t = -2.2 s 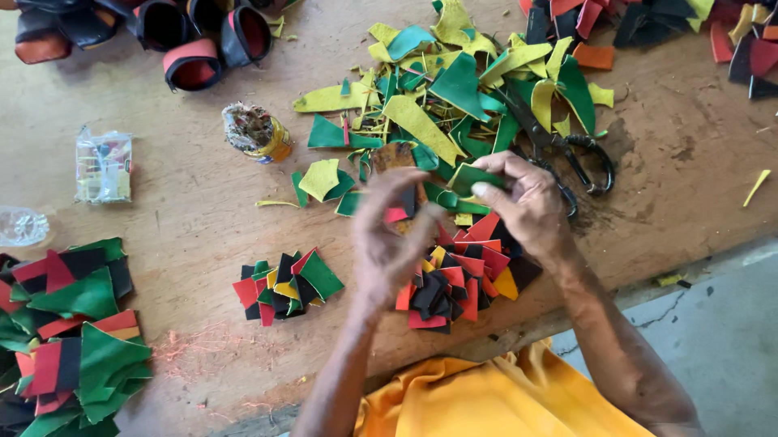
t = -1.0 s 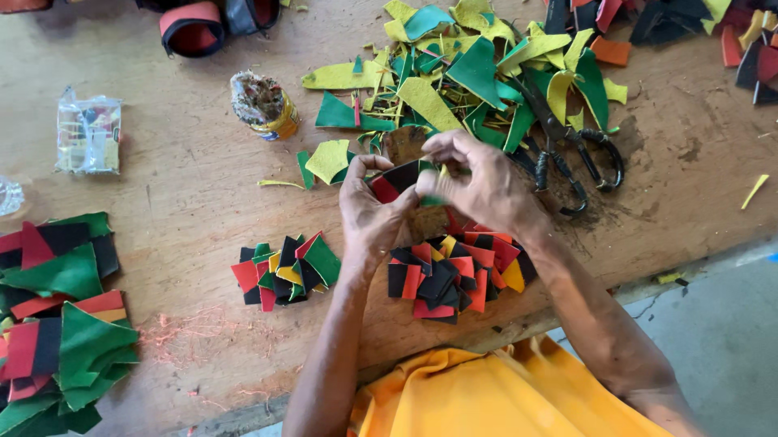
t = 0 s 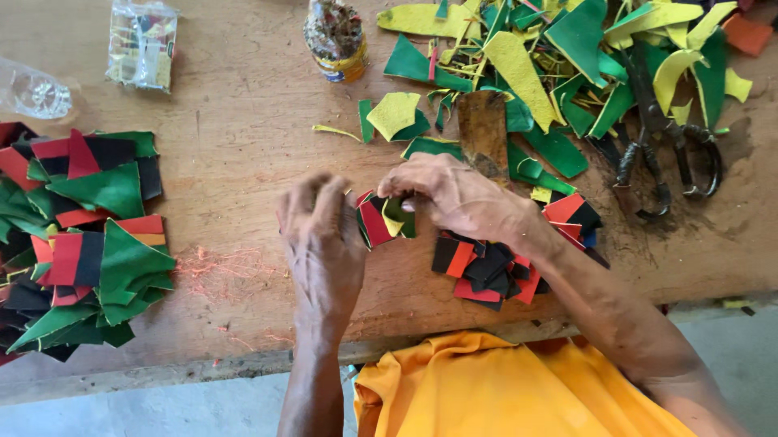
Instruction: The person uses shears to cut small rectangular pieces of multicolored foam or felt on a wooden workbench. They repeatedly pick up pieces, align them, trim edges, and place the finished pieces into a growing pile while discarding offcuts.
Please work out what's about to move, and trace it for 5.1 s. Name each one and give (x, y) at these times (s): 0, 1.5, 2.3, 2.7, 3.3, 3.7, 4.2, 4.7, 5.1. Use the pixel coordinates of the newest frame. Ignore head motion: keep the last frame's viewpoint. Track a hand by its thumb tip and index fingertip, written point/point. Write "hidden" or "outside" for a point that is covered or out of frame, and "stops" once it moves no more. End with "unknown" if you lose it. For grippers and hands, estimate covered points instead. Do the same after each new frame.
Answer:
dark red and black piece: (374, 222) (347, 222) stops
small green piece with yellow backing: (397, 216) (366, 214) stops
orange-red and black piece: hidden (458, 235) (457, 241) (457, 240) (463, 215) (487, 196) (446, 233) (449, 208) (464, 199)
black piece with red stripe: hidden (427, 252) (422, 255) (421, 253) (432, 238) (452, 262) stops
left hand: (349, 198)/(345, 183) (432, 265)/(435, 214) (429, 262)/(414, 233) (425, 267)/(412, 229) (408, 202)/(405, 198) (422, 256)/(426, 218) (427, 251)/(422, 218) (453, 208)/(442, 181) (438, 186)/(428, 167)
right hand: (413, 205)/(383, 191) (465, 261)/(458, 219) (457, 238)/(446, 223) (446, 227)/(434, 214) (475, 194)/(472, 184) (501, 178)/(496, 171) (446, 237)/(451, 218) (471, 205)/(469, 197) (485, 199)/(485, 192)

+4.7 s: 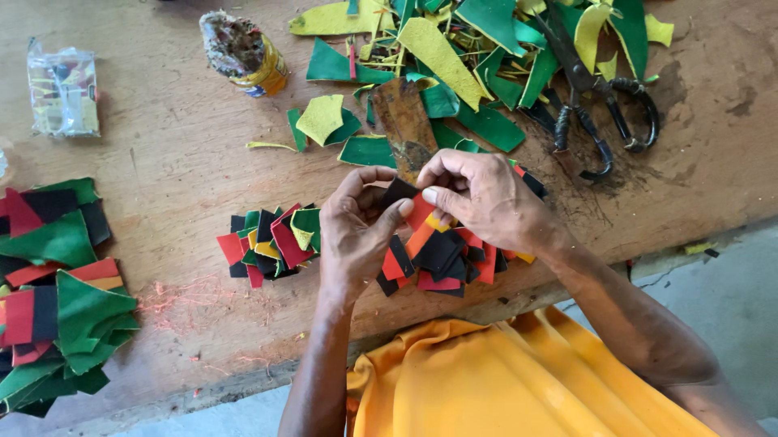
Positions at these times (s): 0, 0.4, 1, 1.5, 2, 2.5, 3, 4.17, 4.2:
flat brown rectangular plate: (406, 131) (406, 131) (406, 131) (406, 131) (440, 125) (448, 107) (446, 105) (384, 129) (381, 131)
orange-red and black piece: (408, 203) (422, 191) (432, 152) (415, 152) (432, 141) (426, 119) (425, 117) (371, 143) (370, 144)
long yellow scrap: (441, 59) (441, 59) (441, 59) (441, 59) (441, 59) (441, 59) (441, 59) (456, 42) (454, 44)
left hand: (411, 202)/(397, 177) (393, 182)/(382, 166) (407, 164)/(381, 129) (399, 158)/(385, 140) (412, 143)/(416, 125) (421, 117)/(417, 113) (419, 120)/(419, 111) (365, 141)/(361, 125) (365, 141)/(361, 123)
right hand: (429, 195)/(427, 188) (443, 187)/(442, 180) (454, 157)/(453, 143) (432, 154)/(442, 129) (446, 142)/(453, 125) (451, 109)/(464, 113) (431, 116)/(440, 95) (466, 90)/(477, 72) (460, 96)/(470, 72)

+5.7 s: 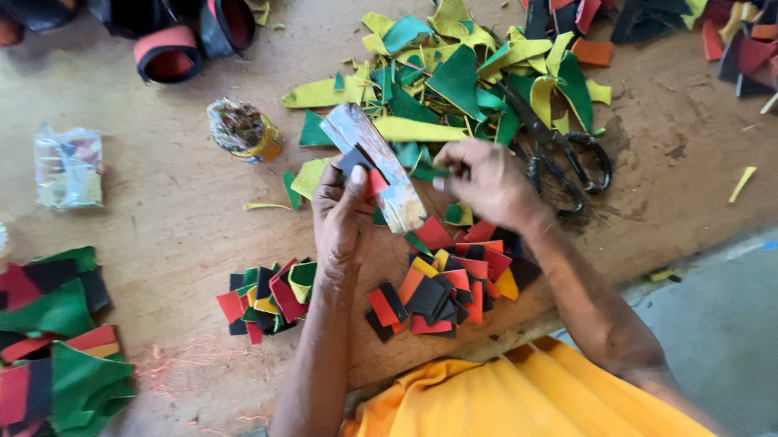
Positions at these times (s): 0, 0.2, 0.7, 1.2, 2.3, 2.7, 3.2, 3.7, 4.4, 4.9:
flat brown rectangular plate: (374, 166) (370, 157) (352, 155) (387, 162) (372, 161) (392, 167) (391, 168) (401, 182) stops
orange-red and black piece: (362, 174) (356, 166) (342, 165) (371, 168) (359, 163) (375, 169) (376, 168) (385, 181) stops
green rectangular strip: (465, 174) (465, 174) (465, 174) (465, 174) (427, 181) (414, 188) (413, 188) (420, 207) stops
long tapered green scrap: (425, 168) (446, 155) (480, 106) (469, 101) stops
left hand: (358, 170)/(359, 154) (353, 162)/(354, 150) (335, 162)/(338, 153) (369, 165)/(369, 154) (358, 159)/(357, 148) (375, 165)/(374, 153) (379, 166)/(375, 153) (397, 179)/(393, 169) stops
right hand: (433, 182)/(437, 167) (453, 148)/(455, 150) (505, 99)/(517, 74) (466, 173)/(477, 153) (446, 186)/(446, 179) (429, 192)/(432, 188) (426, 191)/(425, 178) (422, 179)/(419, 163) stops

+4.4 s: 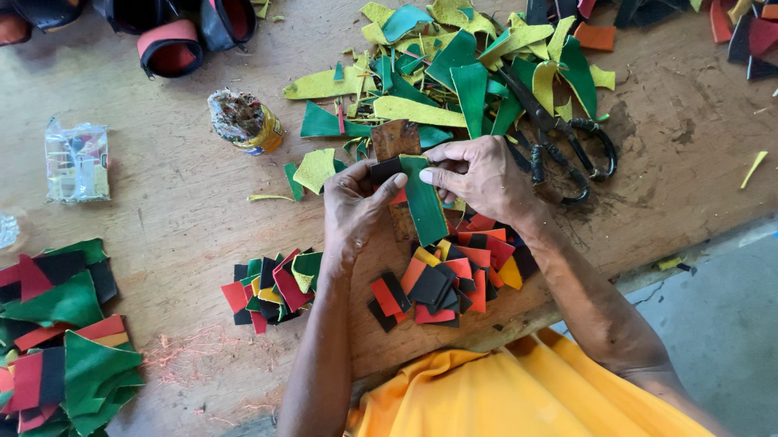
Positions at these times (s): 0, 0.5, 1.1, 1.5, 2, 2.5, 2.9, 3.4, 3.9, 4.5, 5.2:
black metal shears: (546, 124) (546, 124) (546, 124) (546, 124) (546, 124) (546, 124) (546, 124) (546, 124) (546, 124) (549, 158) (462, 175)
flat brown rectangular plate: (404, 180) (403, 179) (401, 175) (399, 173) (406, 178) (390, 167) (388, 168) (388, 162) (376, 160) (366, 115) (382, 101)
orange-red and black piece: (390, 181) (390, 179) (384, 175) (384, 175) (390, 182) (379, 176) (400, 183) (396, 175) (389, 166) (382, 118) (403, 107)
green rectangular strip: (423, 200) (425, 197) (420, 192) (420, 190) (427, 193) (415, 175) (414, 156) (406, 144) (398, 131) (398, 66) (422, 48)
left hand: (403, 178)/(397, 168) (403, 176)/(399, 166) (397, 172)/(392, 166) (397, 168)/(393, 164) (408, 175)/(401, 169) (391, 162)/(385, 141) (395, 164)/(388, 148) (384, 159)/(377, 154) (371, 153)/(360, 148) (358, 99)/(347, 97) (378, 90)/(361, 85)
right hand: (424, 177)/(425, 159) (428, 172)/(427, 157) (427, 163)/(421, 153) (427, 159)/(422, 147) (426, 166)/(427, 152) (420, 170)/(415, 147) (419, 178)/(415, 146) (444, 151)/(439, 125) (554, 164)/(583, 130) (515, 205)/(514, 194) (443, 208)/(455, 205)

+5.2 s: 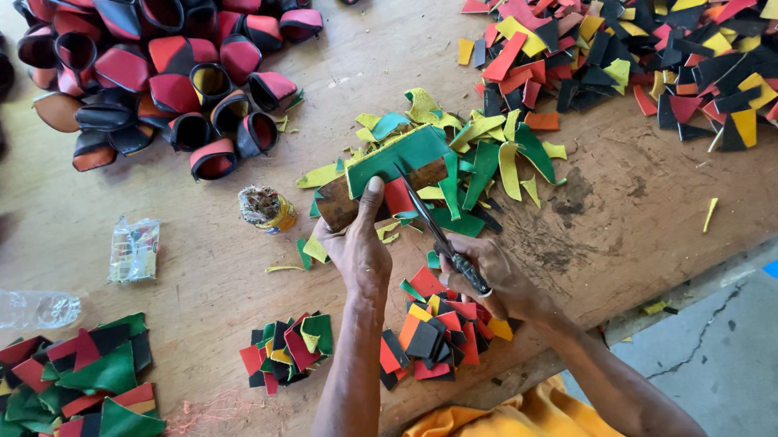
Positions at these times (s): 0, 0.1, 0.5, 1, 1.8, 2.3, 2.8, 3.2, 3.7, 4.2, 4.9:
black metal shears: (445, 246) (445, 247) (438, 245) (436, 248) (438, 245) (438, 237) (445, 222) (499, 208) stops
flat brown rectangular plate: (379, 192) (379, 193) (377, 195) (383, 198) (391, 201) (397, 203) (394, 213) (403, 258) (410, 263) (414, 258) (411, 251)
orange-red and black piece: (396, 195) (397, 196) (396, 197) (400, 201) (408, 208) (411, 212) (407, 219) (405, 272) (405, 271) (410, 268) (403, 260)
green rectangular strip: (395, 160) (395, 161) (394, 163) (399, 165) (406, 173) (396, 184) (390, 195) (408, 245) (416, 252) (420, 252) (421, 247)
yellow-backed rectangular offcut: hidden hidden hidden hidden hidden (443, 165) (430, 201) stops
left hand: (375, 185)/(362, 181) (374, 186)/(360, 180) (372, 188)/(361, 184) (378, 193)/(368, 186) (389, 196)/(378, 190) (392, 199)/(383, 192) (390, 209)/(377, 201) (408, 255)/(397, 229) (414, 265)/(408, 241) (411, 262)/(409, 247) (406, 256)/(388, 226)
right hand: (441, 276)/(452, 272) (438, 274)/(451, 271) (430, 274)/(448, 273) (432, 267)/(445, 270) (428, 262)/(439, 263) (422, 258)/(438, 259) (435, 249)/(453, 242) (498, 232)/(514, 204) (424, 251)/(422, 236) (430, 251)/(436, 237) (432, 243)/(435, 231)

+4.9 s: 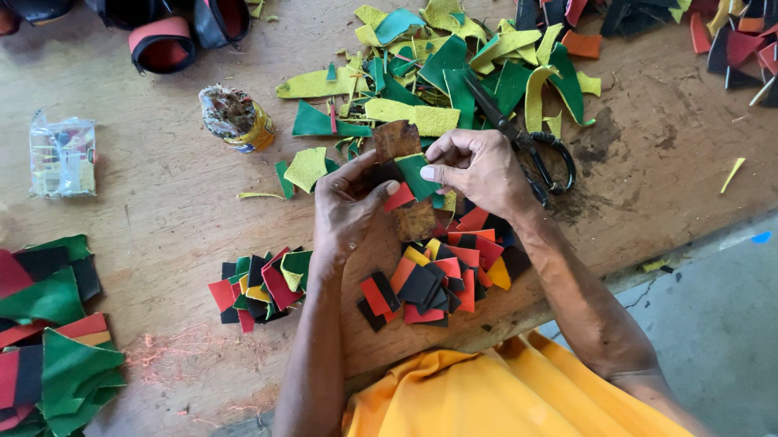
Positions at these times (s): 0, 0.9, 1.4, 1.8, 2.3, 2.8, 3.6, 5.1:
flat brown rectangular plate: (406, 180) (394, 177) (394, 177) (394, 177) (394, 177) (394, 177) (394, 177) (424, 160)
orange-red and black piece: (391, 189) (314, 267) hidden hidden hidden hidden hidden hidden
green rectangular strip: (418, 176) (340, 262) (310, 266) (301, 272) stops
black piece with red stripe: (379, 294) (379, 294) (379, 294) (379, 294) (376, 298) (381, 290) (366, 304) (366, 304)
yellow and black piece: (418, 276) (418, 276) (418, 276) (418, 276) (418, 276) (435, 279) (396, 179) (415, 163)
left hand: (395, 185)/(377, 150) (317, 248)/(308, 245) (332, 275)/(293, 232) (323, 275)/(285, 239) (398, 313)/(375, 277) (414, 290)/(398, 276) (384, 189)/(362, 166) (400, 172)/(389, 146)
right hand: (426, 173)/(430, 160) (364, 248)/(333, 243) (337, 258)/(303, 240) (384, 221)/(367, 211) (457, 298)/(406, 263) (457, 297)/(419, 253) (420, 188)/(417, 141) (429, 163)/(426, 143)

